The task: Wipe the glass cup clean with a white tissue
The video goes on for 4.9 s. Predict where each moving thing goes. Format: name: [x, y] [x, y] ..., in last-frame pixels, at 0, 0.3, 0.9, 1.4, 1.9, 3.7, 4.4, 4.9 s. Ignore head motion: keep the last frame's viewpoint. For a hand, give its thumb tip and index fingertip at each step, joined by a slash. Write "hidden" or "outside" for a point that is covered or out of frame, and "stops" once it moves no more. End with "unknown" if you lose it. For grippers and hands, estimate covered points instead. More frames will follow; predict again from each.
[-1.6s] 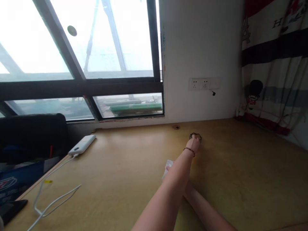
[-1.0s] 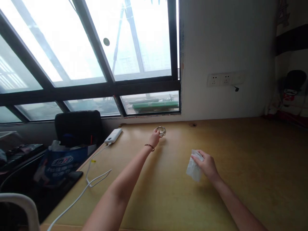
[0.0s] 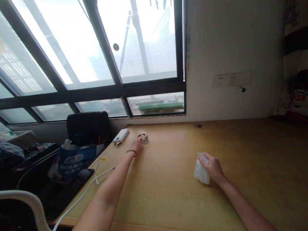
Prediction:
white tissue: [202, 169] [201, 163] [177, 157] [156, 158] [139, 159] [133, 158] stops
left hand: [142, 142]/[143, 141] [145, 142]/[146, 137] [175, 156]/[177, 156] [153, 155]/[150, 152] [152, 167]/[150, 165] [182, 163]/[186, 159] [183, 163]/[189, 163] [183, 162]/[188, 162]
right hand: [200, 158]/[199, 157] [203, 154]/[203, 151] [185, 158]/[187, 154] [185, 162]/[187, 160] [188, 160]/[190, 158] [172, 165]/[169, 158] [173, 162]/[170, 159] [173, 162]/[170, 159]

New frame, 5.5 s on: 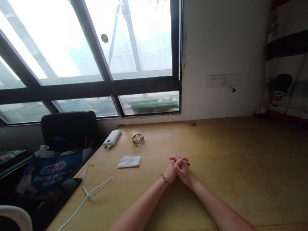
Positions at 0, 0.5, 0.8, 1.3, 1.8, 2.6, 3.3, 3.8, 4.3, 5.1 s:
left hand: [182, 160]/[188, 163] [183, 161]/[188, 163] [183, 161]/[188, 163] [183, 159]/[188, 162] [183, 160]/[188, 162] [182, 161]/[188, 162] [182, 159]/[188, 162] [182, 159]/[187, 162] [182, 160]/[187, 162] [180, 156]/[181, 150]

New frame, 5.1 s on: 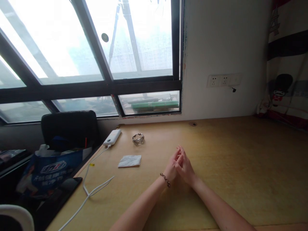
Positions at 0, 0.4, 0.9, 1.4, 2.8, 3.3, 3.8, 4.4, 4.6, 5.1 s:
small clear glass cup: [139, 139] [139, 139] [139, 139] [139, 139] [139, 139] [139, 139] [139, 139] [138, 140] [137, 142] [171, 146]
white tissue: [130, 161] [130, 160] [188, 156] [183, 154] [175, 156] [178, 155] [180, 155] [178, 157] stops
left hand: [181, 156]/[182, 149] [163, 151]/[154, 147] [177, 160]/[179, 157] [178, 161]/[179, 159] [177, 154]/[180, 159] [174, 152]/[177, 157] [170, 149]/[173, 150] [140, 145]/[139, 139] [141, 146]/[140, 142] [171, 155]/[174, 153]
right hand: [176, 159]/[179, 147] [182, 153]/[183, 149] [182, 153]/[183, 149] [185, 158]/[183, 157] [177, 158]/[176, 152] [186, 153]/[183, 152] [181, 153]/[180, 152] [182, 154]/[182, 154] [182, 154]/[181, 154] [183, 150]/[179, 150]

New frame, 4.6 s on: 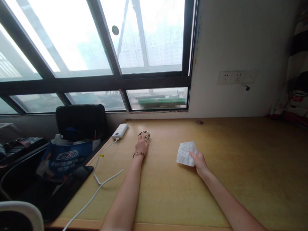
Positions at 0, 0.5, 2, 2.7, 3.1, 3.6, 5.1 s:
small clear glass cup: [144, 137] [180, 143] [186, 153] [183, 153] [189, 148] [183, 149] [186, 150]
white tissue: [186, 154] [187, 153] [190, 152] [184, 161] [191, 155] stops
left hand: [148, 141]/[147, 137] [179, 152]/[181, 150] [190, 164]/[181, 144] [178, 148]/[183, 150] [189, 158]/[186, 147] [184, 153]/[183, 149] [186, 155]/[185, 145]
right hand: [189, 151]/[188, 151] [191, 147]/[186, 147] [191, 148]/[189, 150] [186, 153]/[185, 157] [192, 150]/[190, 155] stops

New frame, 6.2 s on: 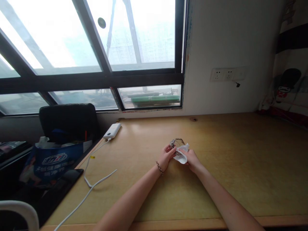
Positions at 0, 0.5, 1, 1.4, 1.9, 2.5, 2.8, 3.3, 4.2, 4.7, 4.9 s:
small clear glass cup: [177, 146] [176, 152] [177, 149] [177, 154] [177, 147] [179, 155] [181, 150] [182, 153] [181, 153] [180, 149] [181, 149]
left hand: [175, 149]/[176, 146] [172, 147]/[176, 152] [174, 148]/[178, 148] [173, 147]/[178, 154] [177, 149]/[180, 147] [175, 149]/[181, 157] [179, 153]/[182, 152] [183, 157]/[182, 150] [183, 159]/[180, 147] stops
right hand: [179, 149]/[178, 153] [182, 150]/[183, 155] [177, 152]/[177, 156] [182, 150]/[182, 153] [180, 149]/[180, 153] [184, 149]/[182, 149] [184, 146]/[183, 150] [187, 149]/[184, 146] [188, 149]/[185, 146] [186, 147]/[184, 148] [186, 148]/[183, 149]

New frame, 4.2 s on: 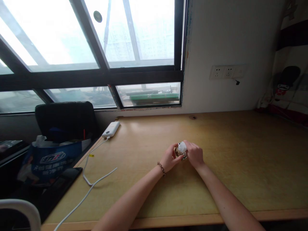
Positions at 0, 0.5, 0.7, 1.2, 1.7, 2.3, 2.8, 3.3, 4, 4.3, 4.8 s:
small clear glass cup: [181, 151] [179, 147] [180, 147] [180, 147] [175, 144] [177, 146] [174, 145] [178, 145] [181, 137] [183, 137] [181, 141]
white tissue: [182, 148] [184, 149] [183, 151] [185, 150] [182, 148] [182, 143] [183, 142] [187, 142] [180, 143] [180, 142] [177, 143]
left hand: [183, 156]/[180, 145] [183, 157]/[178, 148] [182, 156]/[178, 147] [183, 155]/[181, 149] [173, 144]/[175, 145] [175, 147]/[177, 147] [175, 146]/[176, 144] [177, 148]/[178, 146] [175, 147]/[173, 140] [180, 151]/[181, 148] [173, 146]/[172, 144]
right hand: [187, 147]/[184, 143] [185, 144]/[184, 146] [185, 146]/[183, 147] [185, 144]/[183, 146] [183, 143]/[183, 150] [179, 148]/[178, 148] [171, 153]/[172, 146] [175, 150]/[176, 147] [188, 139]/[186, 136] [189, 139]/[188, 137] [191, 138]/[181, 136]

